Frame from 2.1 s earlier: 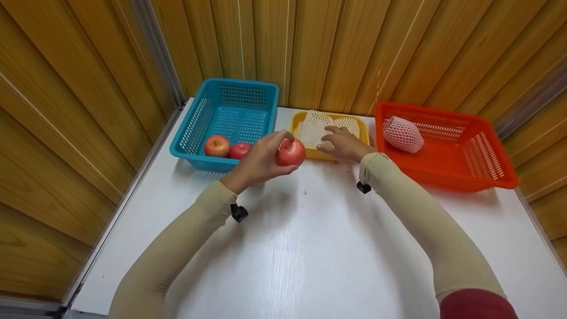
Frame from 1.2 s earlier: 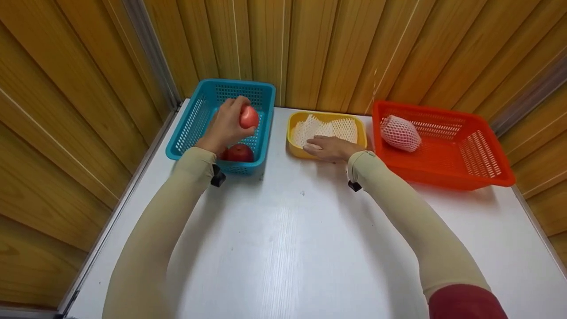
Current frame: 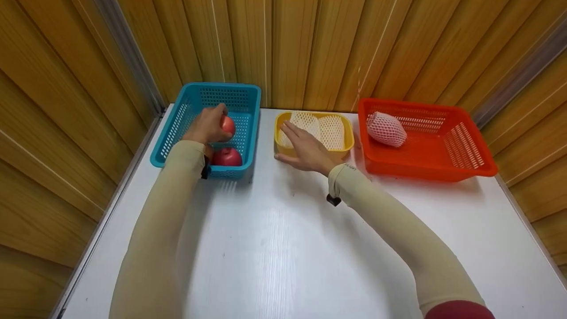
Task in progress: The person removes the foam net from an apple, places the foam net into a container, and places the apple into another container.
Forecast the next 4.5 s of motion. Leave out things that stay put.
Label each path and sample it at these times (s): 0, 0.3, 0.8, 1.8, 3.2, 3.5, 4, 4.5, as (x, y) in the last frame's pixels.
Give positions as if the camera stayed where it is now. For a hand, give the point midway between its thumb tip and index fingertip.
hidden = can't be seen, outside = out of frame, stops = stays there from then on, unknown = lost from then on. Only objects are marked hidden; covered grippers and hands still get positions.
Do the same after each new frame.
red apple: (225, 127) (228, 129) (230, 131) (236, 138) (234, 140) stops
left hand: (235, 129) (238, 130) (239, 131) (245, 139) (245, 138) (246, 124) (247, 108) (252, 105)
right hand: (282, 144) (264, 153) (250, 162) (247, 163) (248, 163) (254, 161) (273, 154) (293, 144)

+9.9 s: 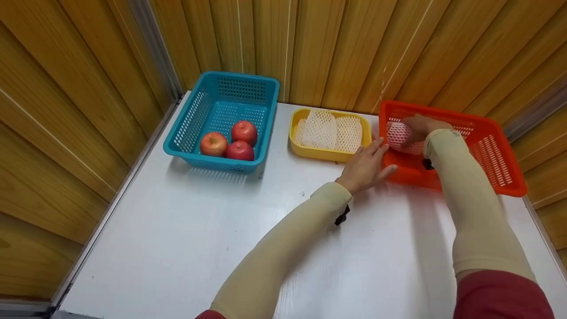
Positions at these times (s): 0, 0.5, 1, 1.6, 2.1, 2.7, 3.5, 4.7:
red apple: (405, 136) (404, 136) (404, 135) (404, 132) (409, 128) (417, 126) (425, 129) (430, 136)
white foam net: (400, 135) (400, 135) (400, 135) (401, 131) (406, 127) (415, 124) (423, 127) (427, 135)

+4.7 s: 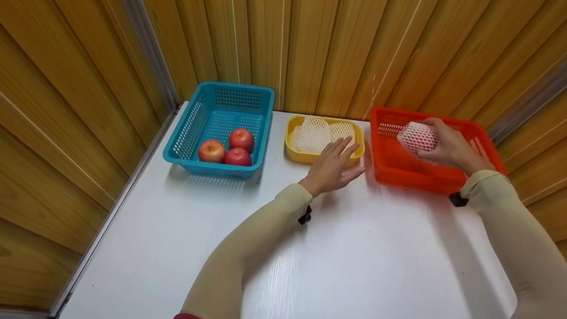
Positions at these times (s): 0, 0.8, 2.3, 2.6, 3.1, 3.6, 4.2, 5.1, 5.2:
red apple: (419, 139) (417, 142) (395, 153) (386, 155) (368, 160) (351, 167) (337, 175) (330, 185) (329, 185)
white foam net: (416, 138) (414, 141) (391, 152) (383, 155) (365, 160) (348, 167) (335, 175) (328, 185) (327, 185)
left hand: (367, 160) (334, 160) (305, 168) (303, 168) (298, 169) stops
right hand: (424, 141) (421, 145) (399, 156) (391, 160) (374, 165) (355, 171) (340, 178) (331, 186) (331, 186)

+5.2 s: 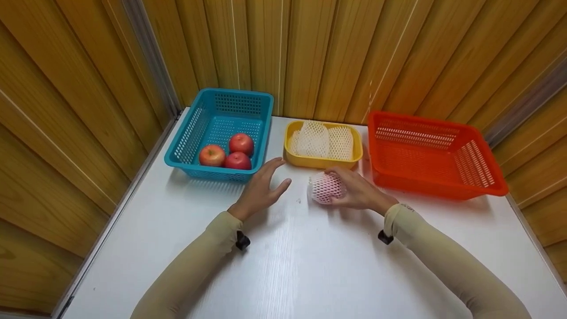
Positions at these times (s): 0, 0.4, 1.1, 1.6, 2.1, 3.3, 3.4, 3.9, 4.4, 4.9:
white foam net: (326, 188) (327, 188) (329, 189) (331, 188) (334, 188) stops
right hand: (330, 189) (332, 189) (337, 191) (339, 188) (349, 190) (363, 194) unknown

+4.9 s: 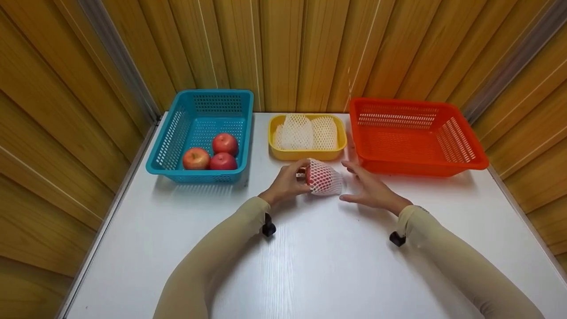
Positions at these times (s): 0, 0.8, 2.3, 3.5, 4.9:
red apple: (321, 178) (318, 178) (296, 184) stops
white foam net: (325, 178) (323, 177) (321, 179) (323, 157) (318, 118)
left hand: (316, 180) (316, 185) (303, 187) (301, 194) (301, 194)

